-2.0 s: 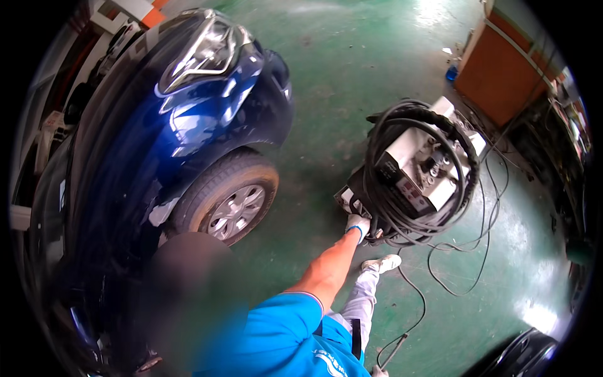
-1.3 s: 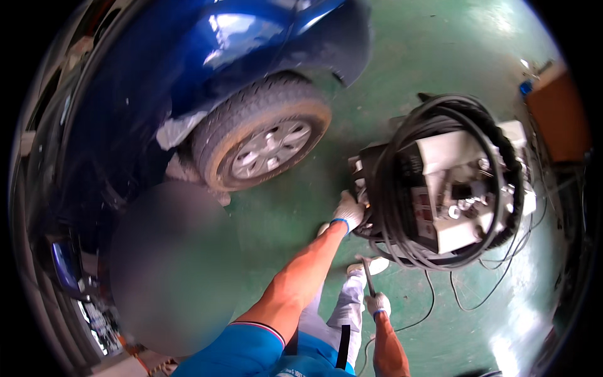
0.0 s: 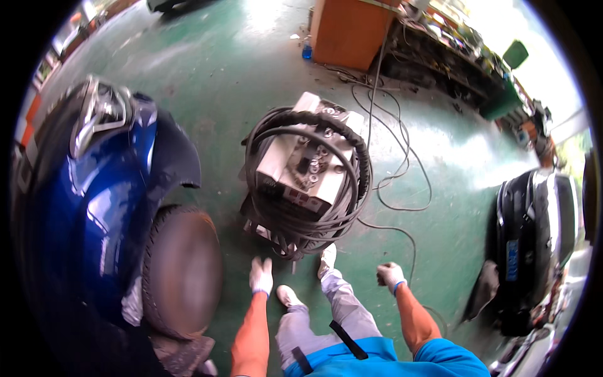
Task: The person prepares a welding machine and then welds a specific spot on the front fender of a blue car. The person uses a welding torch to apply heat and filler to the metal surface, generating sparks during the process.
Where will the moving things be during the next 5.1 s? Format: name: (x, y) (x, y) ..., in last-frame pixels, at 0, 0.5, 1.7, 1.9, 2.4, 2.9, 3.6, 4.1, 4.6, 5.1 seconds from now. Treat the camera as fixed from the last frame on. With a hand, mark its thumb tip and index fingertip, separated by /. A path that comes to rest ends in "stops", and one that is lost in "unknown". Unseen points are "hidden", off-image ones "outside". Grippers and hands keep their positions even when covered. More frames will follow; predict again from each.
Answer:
coiled black power cable: (306, 231) (306, 231) (303, 234) (300, 218) (311, 30) (382, 154) stops
black welding gun with red trigger: hidden hidden hidden hidden hidden hidden (261, 124) (306, 141) (464, 246) (349, 332)
grey ground cable with brass clamp: (334, 151) (334, 151) (334, 151) (334, 151) (334, 151) (334, 151) (239, 134) (196, 119) (255, 179) (327, 357)
left hand: (269, 260)/(259, 258) (258, 346)/(257, 350) (249, 239)/(255, 243) (251, 201)/(267, 202) (247, 4)/(254, 10) (242, 337)/(242, 335) (264, 337)/(266, 336) (199, 145)/(237, 132) (311, 281)/(321, 262) (354, 368)/(333, 331)
right hand: (378, 267)/(378, 268) (357, 210)/(350, 218) (363, 185)/(360, 186) (373, 156)/(367, 156) (411, 23)/(405, 24) (368, 135)/(364, 137) (269, 127)/(271, 120) (369, 227)/(378, 171) (466, 310)/(469, 293) (353, 354)/(360, 338)

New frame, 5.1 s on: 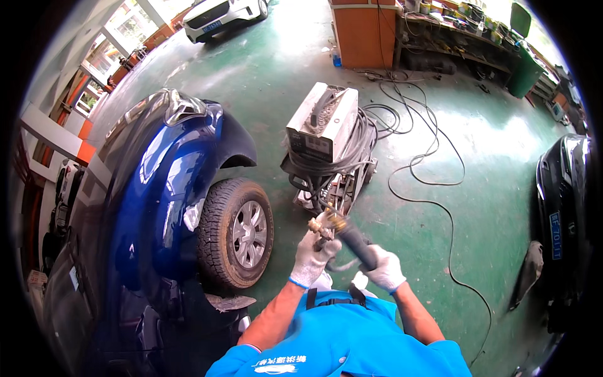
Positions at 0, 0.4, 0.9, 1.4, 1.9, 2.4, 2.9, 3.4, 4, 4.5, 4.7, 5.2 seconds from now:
black welding gun with red trigger: (354, 241) (271, 256) (253, 255) (252, 257) (260, 250) (319, 266) (382, 217) (343, 203) (320, 222) (315, 261) (340, 223) (302, 210)
grey ground cable with brass clamp: (320, 234) (257, 256) (255, 273) (257, 277) (267, 272) (306, 280) (234, 272) (232, 269) (264, 286) (285, 273) (268, 259) (232, 223)
left hand: (341, 243)/(329, 217) (265, 251)/(256, 244) (258, 265)/(250, 256) (255, 268)/(251, 259) (264, 264)/(259, 254) (300, 282)/(307, 267) (235, 264)/(234, 260) (237, 265)/(237, 262) (265, 279)/(262, 273) (277, 275)/(273, 263) (274, 266)/(266, 256) (235, 217)/(238, 222)
right hand: (360, 268)/(366, 250) (300, 248)/(295, 226) (288, 180)/(291, 169) (297, 166)/(299, 158) (272, 252)/(258, 243) (331, 275)/(325, 273) (387, 230)/(377, 230) (360, 219)/(335, 214) (346, 221)/(303, 212) (331, 271)/(295, 272) (355, 233)/(323, 222) (325, 212)/(303, 220)

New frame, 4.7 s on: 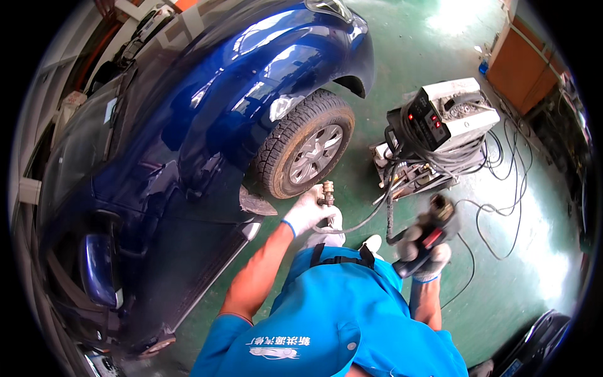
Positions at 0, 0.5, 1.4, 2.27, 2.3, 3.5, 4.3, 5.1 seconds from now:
black welding gun with red trigger: (433, 231) (414, 192) (362, 163) (324, 133) (325, 134) (343, 159) (413, 261) (397, 285)
grey ground cable with brass clamp: (328, 195) (310, 119) (300, 99) (305, 99) (304, 98) (308, 103) (307, 116) (308, 108)
left hand: (335, 210)/(333, 195) (325, 137)/(325, 142) (325, 120)/(325, 126) (328, 119)/(328, 127) (326, 118)/(327, 126) (323, 118)/(322, 119) (343, 181)/(343, 175) (403, 158)/(400, 158)
right hand: (439, 251)/(420, 215) (435, 214)/(410, 203) (369, 174)/(356, 157) (319, 139)/(312, 139) (318, 139)/(311, 139) (339, 164)/(331, 157) (411, 273)/(407, 257) (398, 287)/(406, 281)

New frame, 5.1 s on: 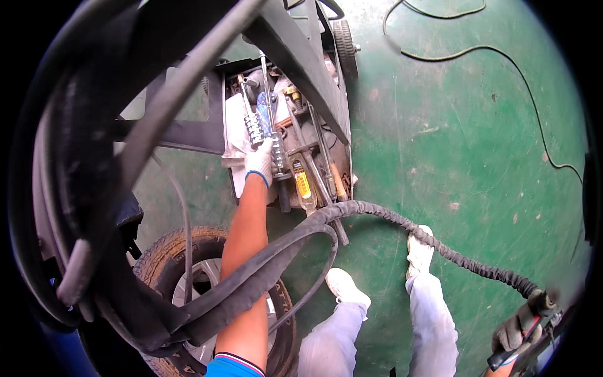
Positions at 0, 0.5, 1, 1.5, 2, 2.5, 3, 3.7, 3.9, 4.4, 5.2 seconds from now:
black welding gun with red trigger: (529, 325) (500, 344) hidden hidden hidden hidden hidden hidden hidden hidden hidden
chrome slide hammer with copper tip: (254, 127) (214, 264) outside hidden hidden hidden outside hidden outside outside outside
left hand: (268, 140)/(268, 146) (242, 266)/(242, 272) unknown
right hand: (535, 326)/(537, 288) (506, 365)/(485, 344) unknown

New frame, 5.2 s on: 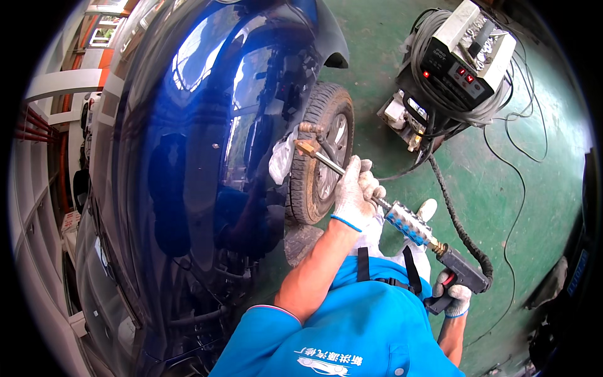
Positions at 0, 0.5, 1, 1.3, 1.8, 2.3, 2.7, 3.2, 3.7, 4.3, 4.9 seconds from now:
left hand: (353, 157)/(367, 166) (352, 157)/(366, 164) (380, 173)/(385, 184) (391, 182)/(394, 179) (304, 141)/(314, 146) (310, 128)/(317, 141) (323, 134)/(326, 145) (319, 132)/(321, 138) (318, 131)/(319, 139) (360, 162)/(365, 168) (382, 177)/(388, 186)
right hand: (450, 291)/(449, 256) (451, 287)/(447, 256) (453, 285)/(442, 269) (455, 285)/(444, 272) (454, 285)/(446, 267) (454, 285)/(444, 273) (457, 287)/(447, 277) (452, 285)/(441, 274) (452, 285)/(441, 274) (451, 283)/(440, 267) (453, 284)/(441, 269)

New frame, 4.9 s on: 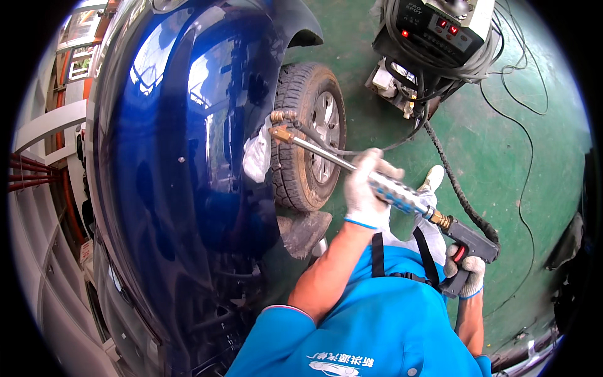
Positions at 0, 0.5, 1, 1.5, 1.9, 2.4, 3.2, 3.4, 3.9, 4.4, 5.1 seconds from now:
left hand: (372, 154)/(381, 164) (270, 119)/(293, 122) (289, 115)/(299, 123) (295, 126)/(300, 137) (293, 126)/(298, 137) (305, 134)/(313, 142) (389, 167)/(391, 166) (288, 134)/(296, 140) (289, 121)/(293, 129) (295, 123)/(300, 132) (291, 124)/(293, 129)

